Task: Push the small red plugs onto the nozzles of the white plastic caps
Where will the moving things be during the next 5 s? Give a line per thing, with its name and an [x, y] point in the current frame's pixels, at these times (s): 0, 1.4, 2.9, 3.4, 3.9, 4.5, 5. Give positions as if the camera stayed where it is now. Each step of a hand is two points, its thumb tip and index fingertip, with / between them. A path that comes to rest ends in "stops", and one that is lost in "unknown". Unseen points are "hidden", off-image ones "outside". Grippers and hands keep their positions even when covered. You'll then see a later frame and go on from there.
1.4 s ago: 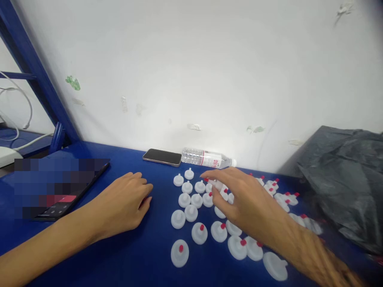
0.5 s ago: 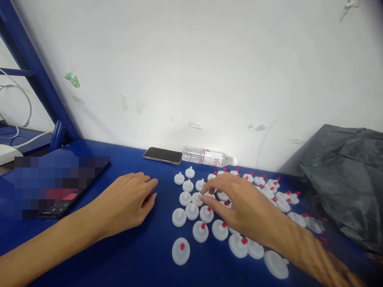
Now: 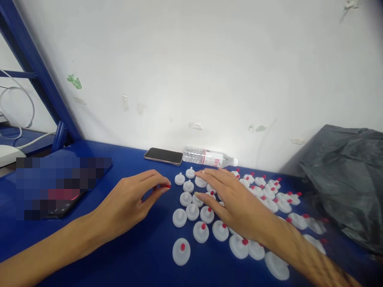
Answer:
white plastic nozzle cap: [201, 180] [187, 207] [199, 182] stops
white plastic nozzle cap: [197, 200] hidden [197, 193] [192, 206] [186, 212] [185, 213] [202, 182]
small red plug: [168, 186] [177, 200] hidden [201, 177] stops
small red plug: hidden hidden [168, 188] [171, 195] [176, 206] [176, 212] [196, 179]
left hand: [166, 187]/[170, 189] [168, 197]/[171, 212] [165, 187]/[169, 188] [174, 208]/[186, 207] [175, 207]/[180, 208] [171, 210]/[175, 223] [150, 191]/[148, 200]
right hand: [199, 196]/[192, 177] [196, 216]/[174, 222] [201, 192]/[199, 194] [183, 212]/[186, 215] [178, 227]/[177, 204] [188, 223]/[174, 228] [214, 192]/[191, 188]

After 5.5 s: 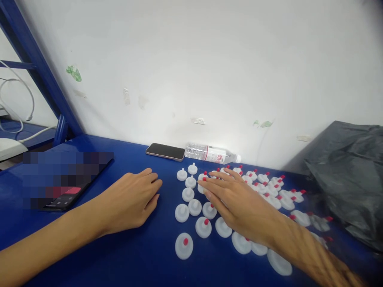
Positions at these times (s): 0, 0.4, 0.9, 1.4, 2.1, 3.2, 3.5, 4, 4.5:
white plastic nozzle cap: [194, 207] [194, 207] [200, 199] [198, 213] [202, 219] [209, 195] [197, 205] [195, 212] [195, 212]
small red plug: hidden hidden [183, 197] [187, 207] [186, 212] [199, 193] [199, 198] hidden hidden
left hand: [155, 190]/[152, 199] [167, 187]/[172, 188] [178, 198]/[188, 199] [185, 206]/[192, 211] [177, 211]/[185, 224] [149, 191]/[134, 201] [146, 194]/[136, 206] [149, 199]/[144, 206] [161, 196]/[156, 205]
right hand: [208, 191]/[197, 185] [198, 205]/[195, 201] [198, 202]/[195, 202] [181, 232]/[193, 208] [186, 230]/[192, 220] [201, 195]/[198, 197] [199, 201]/[199, 206] [195, 204]/[192, 202] [181, 234]/[178, 216]

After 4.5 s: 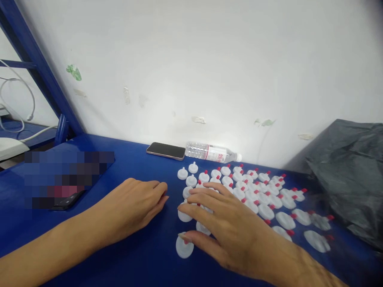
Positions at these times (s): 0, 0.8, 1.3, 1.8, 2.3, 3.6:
white plastic nozzle cap: [184, 213] [193, 198] [192, 196] [192, 206] [187, 208] [163, 195]
small red plug: hidden hidden [182, 196] [178, 199] [175, 203] [162, 187]
left hand: [162, 195]/[157, 204] [180, 195]/[190, 198] [179, 195]/[186, 202] unknown
right hand: [182, 233]/[179, 215] [198, 210]/[186, 213] [200, 205]/[185, 204] [196, 215]/[188, 228] [190, 216]/[179, 227] [197, 200]/[188, 198]

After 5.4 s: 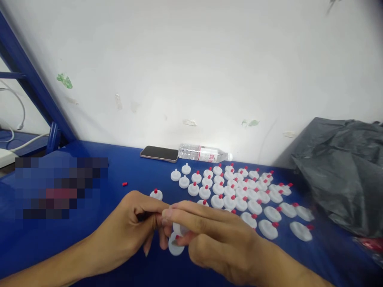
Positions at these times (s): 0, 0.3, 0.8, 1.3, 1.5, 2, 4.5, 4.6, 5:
white plastic nozzle cap: [178, 228] [171, 187] [168, 193] stops
white plastic nozzle cap: [184, 182] [184, 182] [184, 182] [184, 179] [189, 176] [187, 188] [180, 187] stops
small red plug: hidden hidden hidden hidden hidden [168, 187] [183, 182] stops
small red plug: hidden hidden hidden hidden hidden hidden [146, 176] [148, 176] [154, 179]
left hand: [169, 208]/[169, 237] [159, 186]/[173, 185] [146, 177]/[164, 172] [135, 183]/[127, 192] [135, 185]/[130, 194] [163, 189]/[170, 188] [142, 178]/[144, 182] [143, 178]/[146, 182] [152, 179]/[159, 178]
right hand: [187, 240]/[173, 256] [186, 196]/[178, 190] [175, 196]/[175, 179] [180, 187]/[176, 175] [186, 182]/[181, 170] [187, 193]/[177, 181] unknown

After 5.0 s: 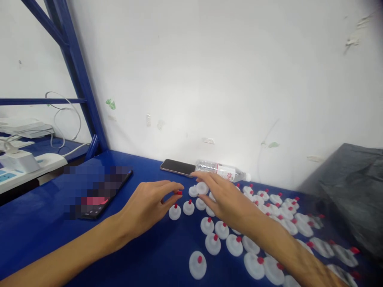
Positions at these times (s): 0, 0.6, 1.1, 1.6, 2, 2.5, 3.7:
white plastic nozzle cap: [202, 188] [193, 202] [193, 199] [198, 192] [210, 185] hidden hidden
small red plug: [179, 192] [185, 200] [183, 195] [190, 190] [205, 183] hidden hidden
left hand: [177, 193]/[183, 192] [185, 200]/[189, 203] [173, 196]/[183, 201] [177, 189]/[181, 193] [158, 206]/[162, 208] unknown
right hand: [203, 193]/[189, 177] [198, 204]/[178, 188] [189, 206]/[172, 192] [198, 196]/[187, 190] [206, 182]/[202, 186] [199, 194]/[192, 190] [191, 199]/[202, 204]

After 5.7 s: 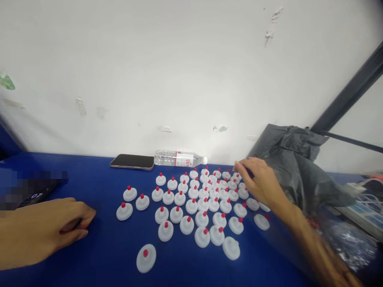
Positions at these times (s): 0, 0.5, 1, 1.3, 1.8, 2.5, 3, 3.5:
small red plug: hidden [107, 188] [111, 177] [110, 175] [114, 178] stops
right hand: [236, 165]/[234, 173] [237, 165]/[236, 173] [242, 164]/[241, 174] [241, 163]/[242, 174] [243, 163]/[241, 162] [263, 169]/[248, 166] [260, 171]/[249, 173] [254, 170]/[244, 173]

